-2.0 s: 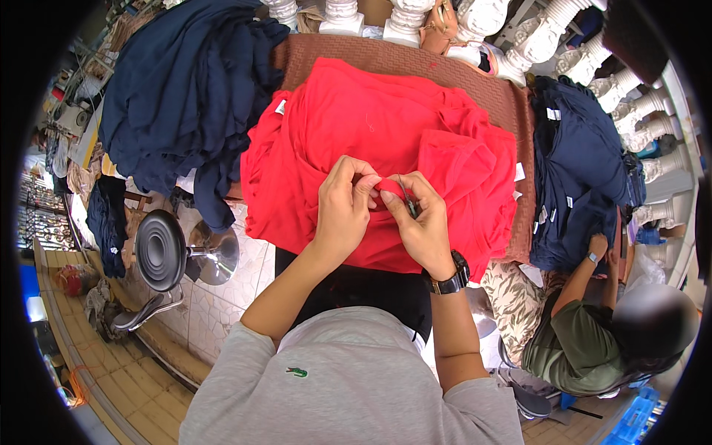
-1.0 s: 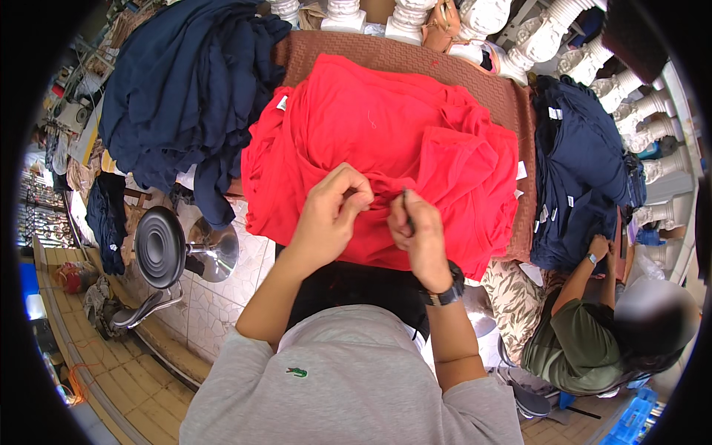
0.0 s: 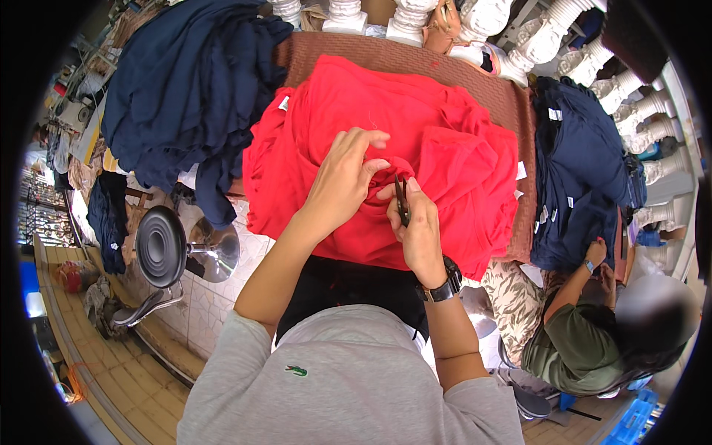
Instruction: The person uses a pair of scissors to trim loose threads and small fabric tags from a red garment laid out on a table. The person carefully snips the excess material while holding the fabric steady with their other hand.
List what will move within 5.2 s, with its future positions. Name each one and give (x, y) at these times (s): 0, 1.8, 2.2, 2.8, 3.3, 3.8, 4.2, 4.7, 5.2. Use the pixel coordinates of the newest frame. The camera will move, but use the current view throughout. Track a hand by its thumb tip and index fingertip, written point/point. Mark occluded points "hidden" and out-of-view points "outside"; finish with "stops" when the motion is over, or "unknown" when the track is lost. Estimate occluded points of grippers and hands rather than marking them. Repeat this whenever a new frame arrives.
red T-shirt: (389, 136) (388, 137) (385, 153) (405, 150) (409, 148) (404, 148) (408, 147) (403, 146) (399, 144)
small black thread snips: (402, 201) (438, 192) (505, 233) (513, 250) (487, 227) (479, 227) (458, 219) (464, 222) (446, 215)
left hand: (380, 156)/(376, 150) (362, 188)/(364, 179) (241, 88)/(237, 68) (464, 210)/(455, 199) (396, 182)/(409, 152) (409, 193)/(404, 188) (393, 176)/(383, 174) (403, 210)/(399, 201) (413, 198)/(407, 196)
right hand: (414, 181)/(382, 203) (406, 178)/(423, 181) (483, 209)/(491, 207) (488, 235)/(494, 224) (468, 212)/(475, 207) (453, 213)/(462, 200) (434, 206)/(441, 190) (437, 206)/(445, 199) (436, 202)/(439, 191)

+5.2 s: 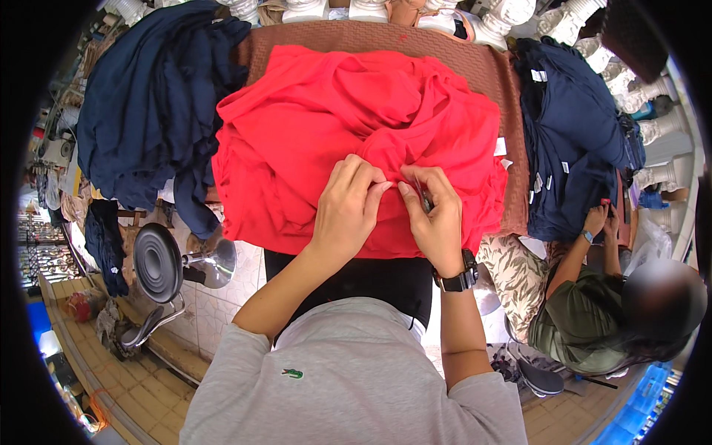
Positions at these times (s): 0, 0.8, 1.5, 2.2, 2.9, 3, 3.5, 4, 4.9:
small black thread snips: (424, 198) (386, 209) (431, 206) (434, 207) (437, 207) (437, 204) (447, 202) (442, 205) (400, 228)
left hand: (385, 183)/(378, 182) (373, 202)/(370, 200) (384, 188)/(382, 180) (379, 176)/(380, 170) (384, 186)/(389, 174) (388, 189)/(391, 177) (399, 188)/(402, 177) (393, 181)/(386, 182) (380, 198)/(378, 199)
right hand: (410, 185)/(413, 172) (394, 196)/(383, 228) (411, 189)/(415, 182) (415, 191)/(415, 183) (415, 191)/(418, 186) (413, 189)/(418, 185) (413, 188)/(422, 180) (423, 190)/(428, 189) (410, 212)/(393, 236)

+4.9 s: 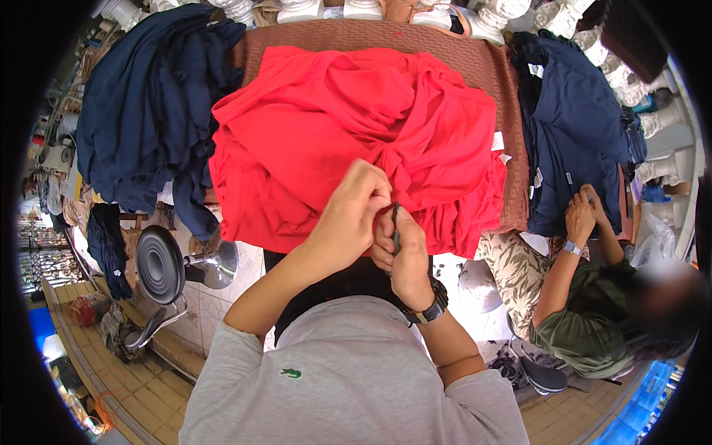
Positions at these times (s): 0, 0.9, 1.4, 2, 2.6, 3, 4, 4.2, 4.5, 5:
small black thread snips: (395, 226) (441, 202) (423, 209) (402, 227) (387, 220) (388, 228) (426, 215) (427, 216) (429, 211) (397, 239)
left hand: (374, 196)/(372, 197) (376, 195)/(363, 193) (382, 198)/(380, 186) (370, 195)/(370, 196) (375, 203)/(373, 204) (376, 205)/(376, 205) (381, 190)/(380, 182) (380, 186)/(380, 181) (379, 185)/(377, 188) (378, 190)/(378, 195)
right hand: (405, 210)/(389, 234) (408, 190)/(415, 189) (396, 195)/(398, 190) (400, 217)/(383, 219) (393, 205)/(381, 235) (394, 209)/(378, 236) (394, 207)/(398, 197) (397, 203)/(398, 195) (400, 200)/(399, 193) (402, 220)/(385, 240)

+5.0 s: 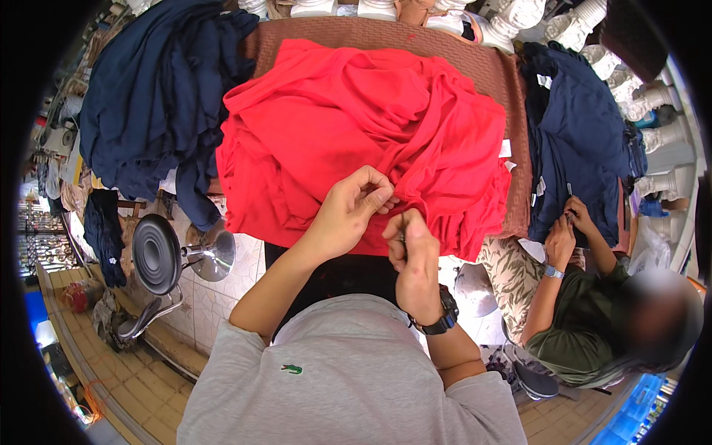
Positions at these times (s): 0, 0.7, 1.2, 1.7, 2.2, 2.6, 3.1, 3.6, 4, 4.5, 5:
red T-shirt: (365, 123) (364, 124) (364, 125) (365, 125) (363, 124) (364, 126) (363, 127) (394, 129) (379, 124) (370, 123) (372, 125)
small black thread snips: (405, 239) (401, 226) (400, 222) (423, 210) (445, 198) (440, 199) (455, 200) (452, 175) (457, 214) (442, 204) (441, 209)
left hand: (388, 190)/(387, 194) (384, 197)/(383, 197) (384, 197)/(383, 195) (353, 238)/(350, 241) (402, 204)/(394, 189) (394, 189)/(389, 188) (379, 248)/(375, 236) (395, 176)/(391, 170) (385, 185)/(392, 181) (401, 195)/(398, 176) (396, 186)/(392, 187)
right hand: (411, 220)/(393, 239) (403, 194)/(391, 226) (402, 191)/(391, 223) (433, 217)/(429, 222) (415, 194)/(417, 187) (415, 191)/(415, 188) (427, 192)/(430, 185) (425, 180)/(429, 162) (426, 187)/(435, 203) (425, 185)/(421, 192) (429, 187)/(427, 197)

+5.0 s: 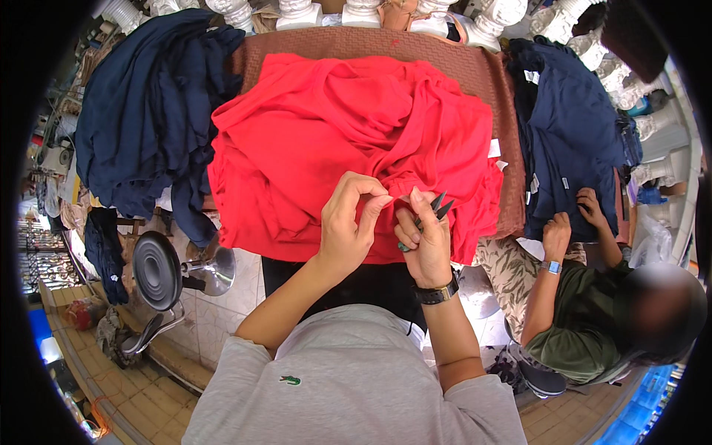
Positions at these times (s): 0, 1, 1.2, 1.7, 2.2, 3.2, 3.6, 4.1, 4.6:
red T-shirt: (356, 133) (358, 134) (357, 134) (354, 134) (341, 131) (346, 124) (359, 133) (354, 128) (361, 131)
small black thread snips: (432, 214) (434, 211) (439, 213) (506, 159) (509, 136) (457, 166) (462, 173) stops
left hand: (384, 194)/(380, 194) (380, 194)/(389, 191) (377, 196)/(387, 193) (285, 88)/(275, 81) (240, 104)/(235, 92) (406, 171)/(414, 151) (400, 122)/(394, 125) (404, 160)/(402, 156) (408, 147)/(405, 143)
right hand: (418, 192)/(416, 203) (402, 202)/(404, 188) (402, 200)/(405, 195) (480, 132)/(485, 136) (480, 121)/(492, 112) (429, 163)/(448, 143) (423, 171)/(447, 146) (423, 175)/(447, 146) (420, 184)/(453, 146)

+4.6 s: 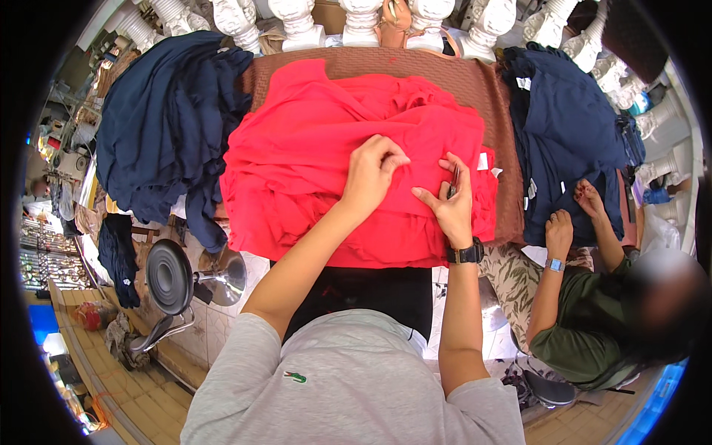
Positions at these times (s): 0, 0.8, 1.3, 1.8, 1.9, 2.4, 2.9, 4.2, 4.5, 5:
red T-shirt: (358, 145) (363, 148) (359, 144) (355, 144) (355, 142) (356, 141) hidden (347, 142) (344, 140) (341, 141)
small black thread snips: (454, 185) (453, 188) (446, 197) (445, 198) (445, 198) (444, 198) hidden (415, 186) (364, 167) (374, 168)
left hand: (402, 157)/(399, 154) (279, 141)/(281, 142) (389, 154)/(385, 153) (366, 174)/(365, 169) (369, 174)/(368, 172) (372, 146)/(370, 140) (276, 154)/(273, 150) (268, 138)/(266, 137) (259, 142)/(258, 146) (285, 135)/(282, 133)
right hand: (415, 192)/(447, 155) (415, 190)/(447, 160) (416, 188)/(436, 180) stops

